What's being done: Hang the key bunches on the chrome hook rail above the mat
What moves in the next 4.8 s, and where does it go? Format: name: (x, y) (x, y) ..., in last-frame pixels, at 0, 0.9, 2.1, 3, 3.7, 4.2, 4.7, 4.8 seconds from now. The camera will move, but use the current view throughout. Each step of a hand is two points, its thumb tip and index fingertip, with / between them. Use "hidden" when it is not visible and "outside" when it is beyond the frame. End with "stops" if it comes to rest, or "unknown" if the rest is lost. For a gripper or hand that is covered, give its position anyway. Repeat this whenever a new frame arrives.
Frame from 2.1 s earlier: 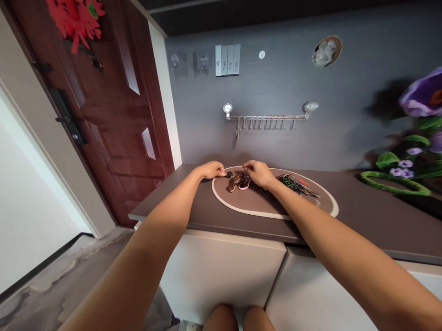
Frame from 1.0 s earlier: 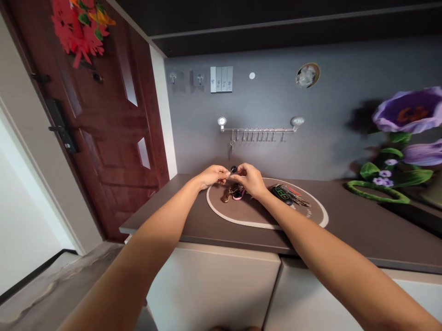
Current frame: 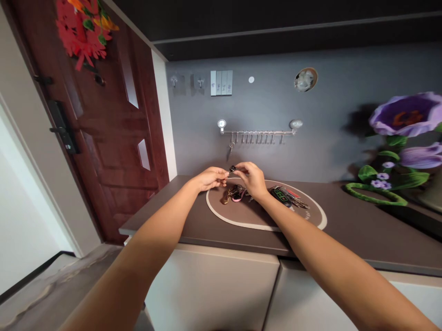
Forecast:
small black-headed key: (232, 170) (237, 173) (237, 144) (238, 150) stops
left hand: (231, 175)/(227, 177) (236, 181)/(232, 181) (231, 179)/(231, 181) (230, 180)/(231, 182) (234, 184)/(234, 184) (235, 188)/(233, 192) (231, 179)/(230, 182) (230, 177)/(230, 180)
right hand: (235, 171)/(235, 168) (239, 166)/(239, 169) (241, 141)/(239, 139) (242, 149)/(240, 147) (242, 174)/(240, 173) (241, 180)/(238, 181) stops

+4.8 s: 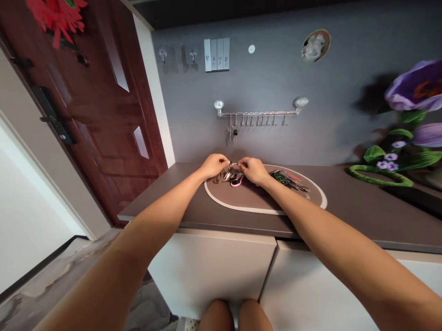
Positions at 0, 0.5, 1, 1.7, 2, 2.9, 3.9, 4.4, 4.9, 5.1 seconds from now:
key bunch with brown strap: (225, 174) (228, 166) (226, 163) (230, 169) (230, 167) (231, 163) (235, 137) (235, 139) (237, 141) (237, 142)
left hand: (229, 162)/(229, 165) (228, 155)/(226, 159) (228, 155)/(228, 157) (236, 161)/(237, 161) (236, 157)/(236, 157) (233, 150)/(233, 151) (231, 154)/(232, 152) (232, 155)/(233, 154) (231, 157)/(233, 156) (231, 158)/(234, 158)
right hand: (241, 166)/(237, 167) (234, 163)/(230, 162) (235, 158)/(236, 160) (242, 150)/(242, 153) (240, 152)/(240, 156) (237, 149)/(240, 153) (246, 127)/(247, 125) (245, 127)/(245, 127) (247, 130)/(246, 131) (247, 132)/(246, 133)

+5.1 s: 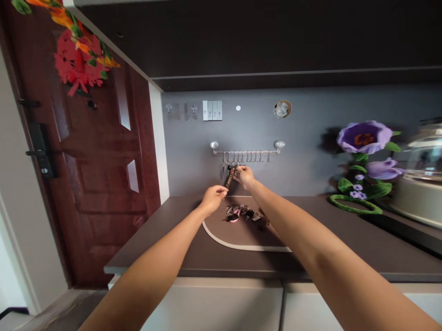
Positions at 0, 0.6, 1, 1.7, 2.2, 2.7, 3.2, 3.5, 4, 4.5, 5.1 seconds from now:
silver key bunch: (233, 211) (233, 211) (233, 211) (233, 211) (229, 206) (229, 199) (230, 196) (232, 194) (235, 194) (238, 192) (241, 180)
left hand: (226, 193)/(228, 191) (227, 198)/(229, 196) (227, 206)/(227, 204) (225, 208)/(226, 211) (221, 199)/(221, 203) (221, 190)/(224, 194) (223, 186)/(226, 191) (221, 185)/(224, 191) (228, 192)/(229, 198) (233, 198)/(235, 199) (231, 199)/(234, 203)
right hand: (239, 167)/(237, 168) (240, 180)/(240, 179) (239, 196)/(236, 192) (236, 201)/(231, 200) (235, 201)/(231, 200) (230, 199)/(229, 197) (231, 195)/(231, 195) (235, 191)/(233, 192) (236, 188)/(236, 189) (238, 186)/(239, 188) (242, 174)/(243, 175)

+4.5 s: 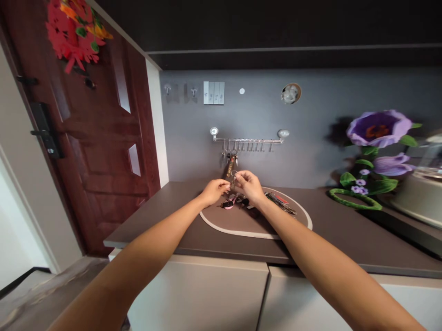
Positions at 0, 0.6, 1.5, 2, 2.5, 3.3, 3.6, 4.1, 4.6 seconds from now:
silver key bunch: (234, 180) (239, 169) (239, 158) stops
black-headed keys on ring: (226, 204) (226, 204) (226, 204) (226, 204) (226, 204) (226, 204) (227, 201) (228, 195) (227, 188)
left hand: (230, 186)/(232, 187) (228, 186)/(231, 190) (227, 187)/(230, 192) (227, 187)/(228, 195) (229, 190)/(231, 192) (233, 200)/(229, 202) (231, 200)/(229, 202) (229, 190)/(226, 191) (227, 181)/(224, 182)
right hand: (236, 174)/(237, 176) (240, 163)/(242, 163) (242, 154)/(241, 150) (240, 156)/(241, 155) (241, 160)/(241, 158) (237, 192)/(234, 189) (236, 192)/(232, 191) (232, 192)/(228, 191) (231, 187)/(228, 185)

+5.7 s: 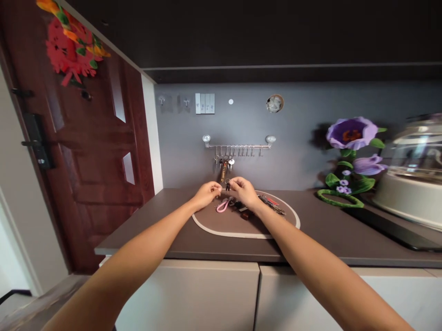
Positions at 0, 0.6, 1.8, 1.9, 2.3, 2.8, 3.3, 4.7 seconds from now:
black-headed keys on ring: (228, 187) (236, 163) stops
key bunch with pink loop: (223, 206) (223, 206) (223, 206) (223, 206) (223, 206) (223, 206) (223, 206) (222, 189)
left hand: (222, 190)/(222, 190) (223, 194)/(224, 198) (222, 194)/(223, 199) (222, 194)/(223, 199) (222, 195)/(224, 198) (223, 198)/(224, 197) (224, 204)/(221, 206) (218, 181)/(218, 181)
right hand: (230, 181)/(230, 185) (239, 160)/(238, 161) (238, 160)/(236, 160) (238, 160)/(236, 160) (238, 163)/(237, 162) (235, 179)/(235, 176) (234, 188)/(232, 187) (228, 187)/(226, 187)

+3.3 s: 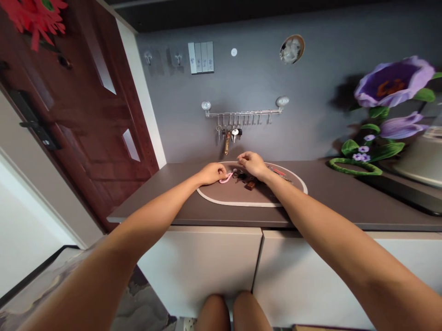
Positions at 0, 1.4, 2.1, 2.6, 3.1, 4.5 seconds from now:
key bunch with pink loop: (226, 178) (226, 161) (226, 153) (230, 157) (235, 157) (240, 135)
left hand: (228, 176)/(226, 178) (221, 152)/(222, 153) (217, 146)/(218, 146) (225, 157)/(226, 155) (232, 163)/(233, 162) (229, 163)/(231, 168)
right hand: (240, 160)/(238, 159) (233, 158)/(231, 159) (234, 153)/(234, 153) (239, 148)/(240, 149) (242, 145)/(243, 147) (250, 122)/(251, 122)

